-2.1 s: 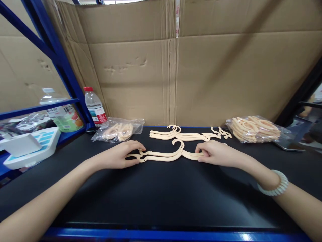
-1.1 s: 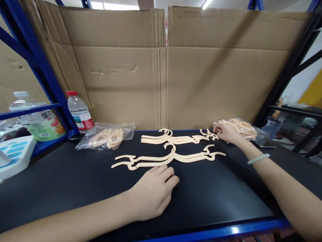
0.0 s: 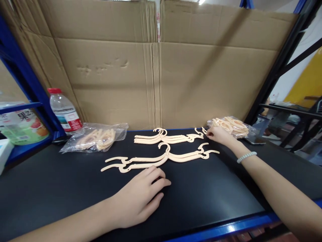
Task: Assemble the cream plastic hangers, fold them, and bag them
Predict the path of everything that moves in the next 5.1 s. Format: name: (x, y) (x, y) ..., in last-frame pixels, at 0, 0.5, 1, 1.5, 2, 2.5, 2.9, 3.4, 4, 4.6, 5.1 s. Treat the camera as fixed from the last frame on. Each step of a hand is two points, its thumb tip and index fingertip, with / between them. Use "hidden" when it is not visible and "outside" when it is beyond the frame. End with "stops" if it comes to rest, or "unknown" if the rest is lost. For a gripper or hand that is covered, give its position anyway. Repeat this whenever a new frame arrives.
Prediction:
cream plastic hanger: (162, 139) (162, 139) (162, 139) (162, 139) (162, 139) (168, 125) (171, 125) (172, 128) (165, 135) (163, 127) (169, 125)
small cream hanger end piece: (205, 132) (205, 131) (199, 127) (145, 163) (130, 150) (111, 138) (115, 135) (116, 136) (116, 141) (113, 146) (117, 142)
left hand: (159, 193)/(174, 188) (160, 193)/(174, 188) (162, 192)/(173, 190) (155, 159)/(157, 168) (143, 148)/(140, 156) (131, 137)/(129, 138) (128, 137)/(124, 140) (130, 141)/(125, 142) (129, 149)/(121, 146) (132, 147)/(125, 147) (153, 186)/(162, 186)
right hand: (210, 135)/(207, 137) (209, 136)/(208, 139) (207, 125)/(207, 127) (165, 155)/(166, 160) (182, 142)/(183, 143) (188, 135)/(187, 134) (189, 134)/(188, 134) (190, 132)/(189, 133) (192, 133)/(187, 135) (188, 136)/(185, 137) (187, 141)/(189, 142)

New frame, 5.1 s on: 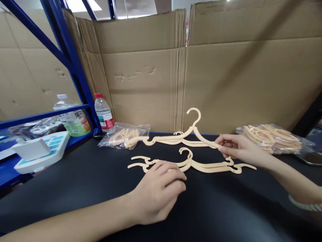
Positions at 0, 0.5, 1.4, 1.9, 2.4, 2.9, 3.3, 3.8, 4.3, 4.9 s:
cream plastic hanger: (194, 128) (191, 163) (193, 170) (191, 163) stops
small cream hanger end piece: (146, 141) (141, 163) (141, 170) (142, 163) (145, 165) stops
small cream hanger end piece: (238, 142) (238, 142) (238, 142) (238, 142) (234, 138) (238, 140) (237, 141) (238, 144) (239, 142) (176, 166)
left hand: (179, 192)/(189, 194) (166, 175)/(171, 180) (172, 187)/(174, 185) (170, 182)/(173, 176) (179, 199)/(193, 195) (181, 201)/(198, 201) (182, 205)/(198, 201) (182, 205)/(199, 202) (182, 205)/(198, 202) (185, 169)/(184, 175)
right hand: (215, 148)/(216, 150) (227, 171)/(225, 173) (231, 174)/(229, 174) (227, 170)/(227, 170) (235, 142)/(235, 145) (250, 144)/(240, 142) (246, 144)/(242, 148) (247, 146)/(243, 146) (248, 144)/(242, 146) (182, 180)/(183, 170)

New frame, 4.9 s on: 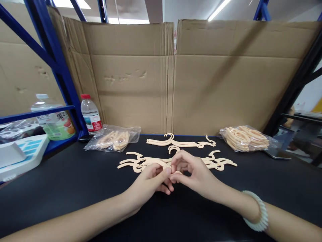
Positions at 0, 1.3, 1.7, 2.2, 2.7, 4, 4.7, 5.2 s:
cream plastic hanger: (171, 143) (190, 133) (191, 133) (190, 136) (183, 140) (183, 167) (182, 165) (183, 162)
small cream hanger end piece: (164, 165) (136, 141) (137, 141) (139, 144) (134, 146) (132, 170) (133, 166) (137, 161)
left hand: (172, 167)/(172, 173) (150, 144)/(147, 144) (150, 145)/(148, 145) (149, 148)/(146, 149) (147, 155)/(141, 151) (168, 192)/(176, 197) (169, 191)/(174, 173) (170, 190)/(169, 162)
right hand: (169, 177)/(170, 168) (208, 140)/(207, 139) (208, 139)/(208, 139) (210, 136)/(208, 137) (208, 138)/(205, 139) (219, 171)/(216, 171) (198, 159)/(193, 151) (186, 167)/(184, 152)

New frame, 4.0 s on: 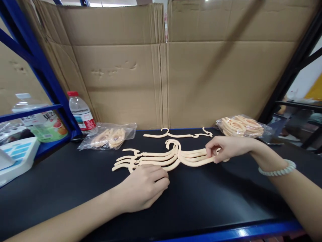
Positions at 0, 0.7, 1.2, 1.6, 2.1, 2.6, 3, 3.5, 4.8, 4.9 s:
cream plastic hanger: (177, 152) (177, 152) (178, 148) (178, 145) (178, 149) stops
cream plastic hanger: (178, 156) (178, 156) (179, 151) (179, 149) (179, 152) stops
cream plastic hanger: (180, 160) (179, 158) (180, 155) (181, 152) (181, 155) stops
cream plastic hanger: (168, 134) (168, 134) (168, 134) (168, 134) (168, 134) (168, 134) (168, 134) (168, 128) (188, 130) (188, 131)
small cream hanger end piece: (127, 167) (129, 163) (132, 158) (135, 157) (136, 158) (136, 158) (136, 158) hidden hidden hidden
small cream hanger end piece: (207, 132) (207, 132) (207, 132) (207, 132) (208, 132) (211, 126) (156, 154) (125, 143) (129, 143) (129, 143)
left hand: (166, 186)/(174, 190) (167, 184)/(171, 167) (168, 183)/(167, 156) (168, 181)/(169, 153) (168, 192)/(184, 184) (167, 189)/(182, 178) (165, 156)/(164, 166) (144, 141)/(140, 147) (146, 144)/(143, 147) (146, 144)/(143, 147)
right hand: (216, 161)/(212, 161) (195, 151)/(190, 144) (183, 160)/(181, 145) (183, 155)/(180, 142) (209, 133)/(210, 134) (216, 128)/(212, 130) (162, 169)/(162, 167) (188, 129)/(186, 131) (201, 140)/(199, 139) (201, 140)/(199, 140)

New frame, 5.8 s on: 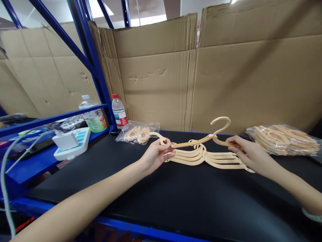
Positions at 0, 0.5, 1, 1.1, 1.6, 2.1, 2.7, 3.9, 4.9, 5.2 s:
cream plastic hanger: (200, 149) (200, 149) (200, 149) (200, 149) (200, 149) (200, 149) (200, 149) (200, 149) (199, 139) (200, 138)
cream plastic hanger: (202, 152) (202, 152) (202, 152) (202, 152) (202, 152) (202, 152) (202, 152) (202, 152) (201, 141) (201, 140)
cream plastic hanger: (203, 155) (203, 155) (203, 155) (203, 155) (203, 155) (203, 155) (203, 155) (203, 155) (202, 144) (201, 142)
cream plastic hanger: (204, 159) (204, 159) (204, 159) (204, 159) (204, 159) (204, 159) (204, 159) (204, 159) (202, 146) (201, 145)
cream plastic hanger: (213, 136) (210, 137) (211, 136) (211, 136) (210, 137) (209, 140) (201, 136) (207, 163) (201, 149) (200, 148)
small cream hanger end piece: (162, 138) (163, 140) (162, 140) (162, 140) (163, 142) (163, 142) (159, 143) (171, 156) (170, 148) (170, 147)
left hand: (172, 143)/(169, 145) (174, 146)/(169, 148) (171, 146)/(167, 145) (170, 145)/(167, 146) (172, 148)/(168, 147) (170, 148)/(168, 148) (169, 149)/(164, 147) (189, 181)/(192, 186) (185, 171)/(190, 153) (184, 167)/(187, 156)
right hand: (229, 147)/(227, 146) (228, 147)/(226, 146) (230, 147)/(227, 145) (230, 147)/(227, 145) (230, 146)/(225, 146) (229, 147)/(225, 147) (227, 150)/(221, 148) (243, 169)/(240, 169) (218, 155)/(208, 143) (217, 155)/(209, 144)

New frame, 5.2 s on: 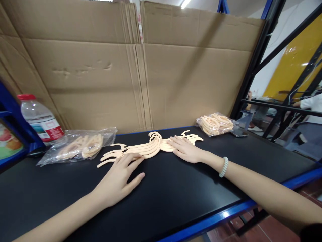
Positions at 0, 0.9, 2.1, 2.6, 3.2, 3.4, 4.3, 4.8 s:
cream plastic hanger: (160, 149) (160, 149) (160, 149) (160, 149) (161, 140) (164, 132) (160, 143) (158, 140)
small cream hanger end piece: (113, 161) (113, 161) (113, 161) (113, 161) (117, 159) (122, 155) hidden hidden
left hand: (142, 174)/(145, 160) (142, 182)/(154, 175) (142, 178)/(147, 162) (143, 184)/(154, 173) (142, 173)/(148, 167) (142, 168)/(145, 164) (136, 160)/(136, 153) (137, 160)/(137, 162)
right hand: (173, 151)/(168, 142) (191, 135)/(186, 136) (181, 157)/(174, 147) (182, 151)/(174, 148) (179, 147)/(180, 148) (181, 141)/(182, 141) (176, 150)/(174, 148) (177, 151)/(174, 149)

